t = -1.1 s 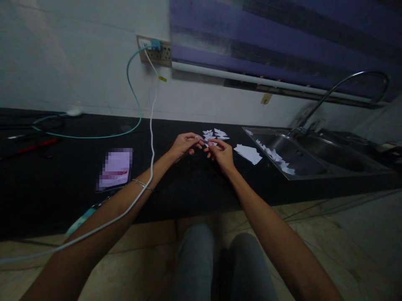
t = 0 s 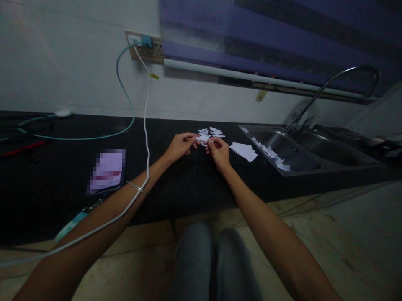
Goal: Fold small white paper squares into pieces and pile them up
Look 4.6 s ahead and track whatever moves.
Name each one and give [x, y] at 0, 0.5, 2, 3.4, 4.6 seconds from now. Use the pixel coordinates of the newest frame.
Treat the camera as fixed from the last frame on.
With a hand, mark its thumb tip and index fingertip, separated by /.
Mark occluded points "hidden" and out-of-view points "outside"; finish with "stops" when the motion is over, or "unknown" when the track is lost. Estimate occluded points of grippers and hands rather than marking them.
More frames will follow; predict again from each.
small white folded paper: [202, 140] [202, 139] [195, 145] [193, 148] [201, 138]
left hand: [198, 138]/[201, 138] [196, 139]/[198, 136] [197, 134]/[193, 143] [198, 145]/[194, 144] [201, 148]/[196, 149]
right hand: [206, 138]/[207, 141] [206, 140]/[209, 141] [194, 151]/[195, 148] [195, 152]/[194, 154] [200, 145]/[203, 149]

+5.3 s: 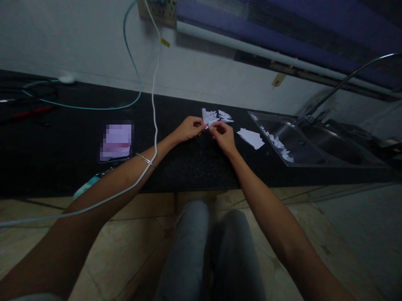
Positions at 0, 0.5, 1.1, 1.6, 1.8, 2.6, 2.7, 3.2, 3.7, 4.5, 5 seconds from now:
small white folded paper: [207, 119] [209, 120] [210, 121] [209, 119] [210, 119] [206, 129] [206, 127] [210, 127] [207, 128] [203, 131] [208, 127]
left hand: [210, 126]/[203, 132] [212, 124]/[205, 133] [208, 118]/[206, 124] [206, 107]/[209, 114] [206, 107]/[209, 115] [211, 116]/[211, 126] [208, 112]/[210, 126] [212, 119]/[212, 125] [208, 123]/[209, 125] [201, 122]/[205, 122] [206, 121]/[207, 120]

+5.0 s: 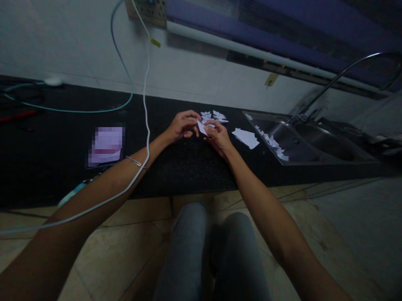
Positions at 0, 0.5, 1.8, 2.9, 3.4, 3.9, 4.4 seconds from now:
left hand: [199, 122]/[200, 121] [201, 121]/[201, 120] [205, 123]/[200, 130] [196, 133]/[199, 134] [202, 130]/[198, 136] [199, 134]/[194, 140] [198, 132]/[197, 135]

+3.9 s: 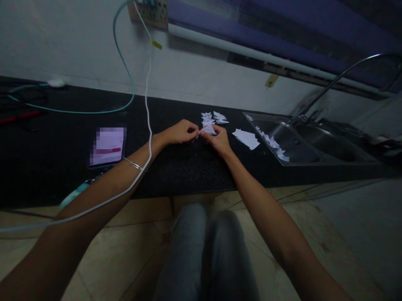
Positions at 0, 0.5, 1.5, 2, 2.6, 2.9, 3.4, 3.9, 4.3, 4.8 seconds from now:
left hand: [200, 135]/[195, 141] [199, 133]/[198, 136] [204, 143]/[203, 135] [207, 125]/[203, 134] [206, 127]/[202, 138] [209, 124]/[204, 134] [208, 129]/[208, 140] [208, 130]/[206, 137] [205, 129]/[202, 138] [204, 128]/[205, 135]

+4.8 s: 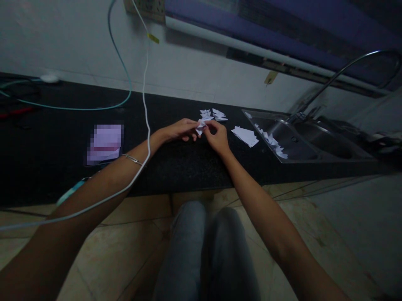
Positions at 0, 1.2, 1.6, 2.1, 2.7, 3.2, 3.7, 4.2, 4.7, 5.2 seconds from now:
left hand: [203, 125]/[203, 132] [204, 124]/[199, 138] [204, 126]/[200, 138] [202, 133]/[198, 138] [201, 130]/[202, 122] [201, 128]/[202, 122] [198, 127]/[199, 122] [198, 129]/[200, 122] [201, 125]/[200, 126] [201, 124]/[197, 126]
right hand: [204, 127]/[202, 127] [200, 126]/[202, 131] [200, 127]/[202, 129] [203, 127]/[203, 123] [206, 124]/[207, 118] [206, 125]/[208, 117] [204, 126]/[203, 119] [203, 124]/[203, 122] [203, 123]/[202, 126] [203, 122]/[203, 127]

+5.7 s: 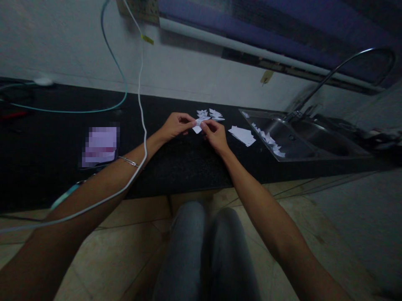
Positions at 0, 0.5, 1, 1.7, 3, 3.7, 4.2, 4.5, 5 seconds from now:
left hand: [198, 124]/[195, 125] [197, 125]/[197, 118] [198, 125]/[197, 122] [198, 125]/[197, 127] [202, 122]/[193, 134] [201, 120]/[192, 131] [198, 123]/[197, 127] [198, 125]/[198, 122] [196, 122]/[196, 122]

